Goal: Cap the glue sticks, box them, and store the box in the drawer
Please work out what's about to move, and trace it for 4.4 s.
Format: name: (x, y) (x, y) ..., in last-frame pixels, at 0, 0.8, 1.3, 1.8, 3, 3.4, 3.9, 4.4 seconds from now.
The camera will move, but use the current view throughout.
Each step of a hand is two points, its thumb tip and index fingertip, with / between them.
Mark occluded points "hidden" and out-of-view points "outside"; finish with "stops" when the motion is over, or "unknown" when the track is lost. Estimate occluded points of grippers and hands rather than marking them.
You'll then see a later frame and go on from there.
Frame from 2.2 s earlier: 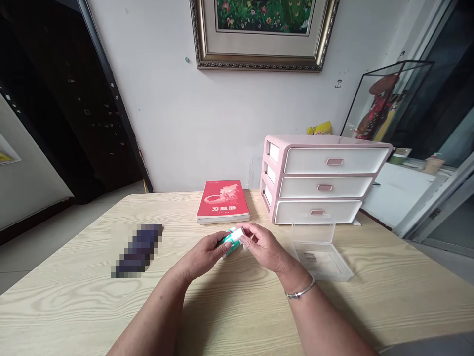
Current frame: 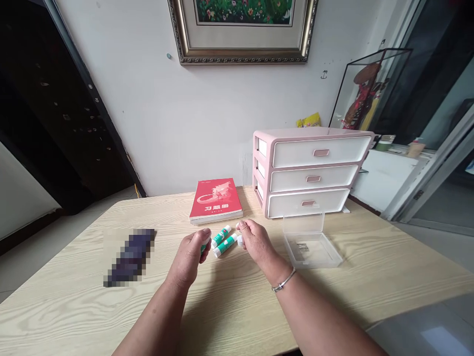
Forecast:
green and white glue stick: (204, 246) (298, 230) (315, 250) (308, 252) stops
white glue stick cap: (264, 232) (304, 225) (313, 239) (320, 252) stops
left hand: (206, 229)/(208, 250) (304, 238)/(305, 233) (311, 254)/(307, 253) (247, 225)/(252, 223) (228, 243)/(230, 242) (228, 244)/(230, 244) (227, 246)/(227, 242) (229, 241)/(230, 239)

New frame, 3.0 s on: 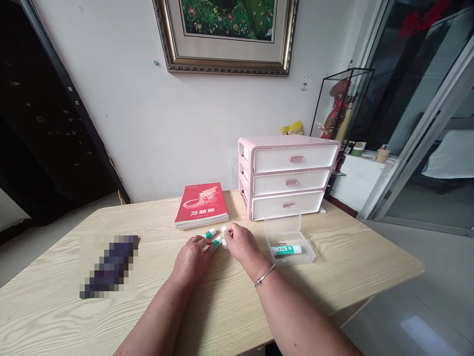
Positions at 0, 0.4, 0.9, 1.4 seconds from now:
right hand: (227, 230)/(226, 233) (236, 233)/(234, 235) (227, 233)/(226, 235) (224, 244)/(223, 239)

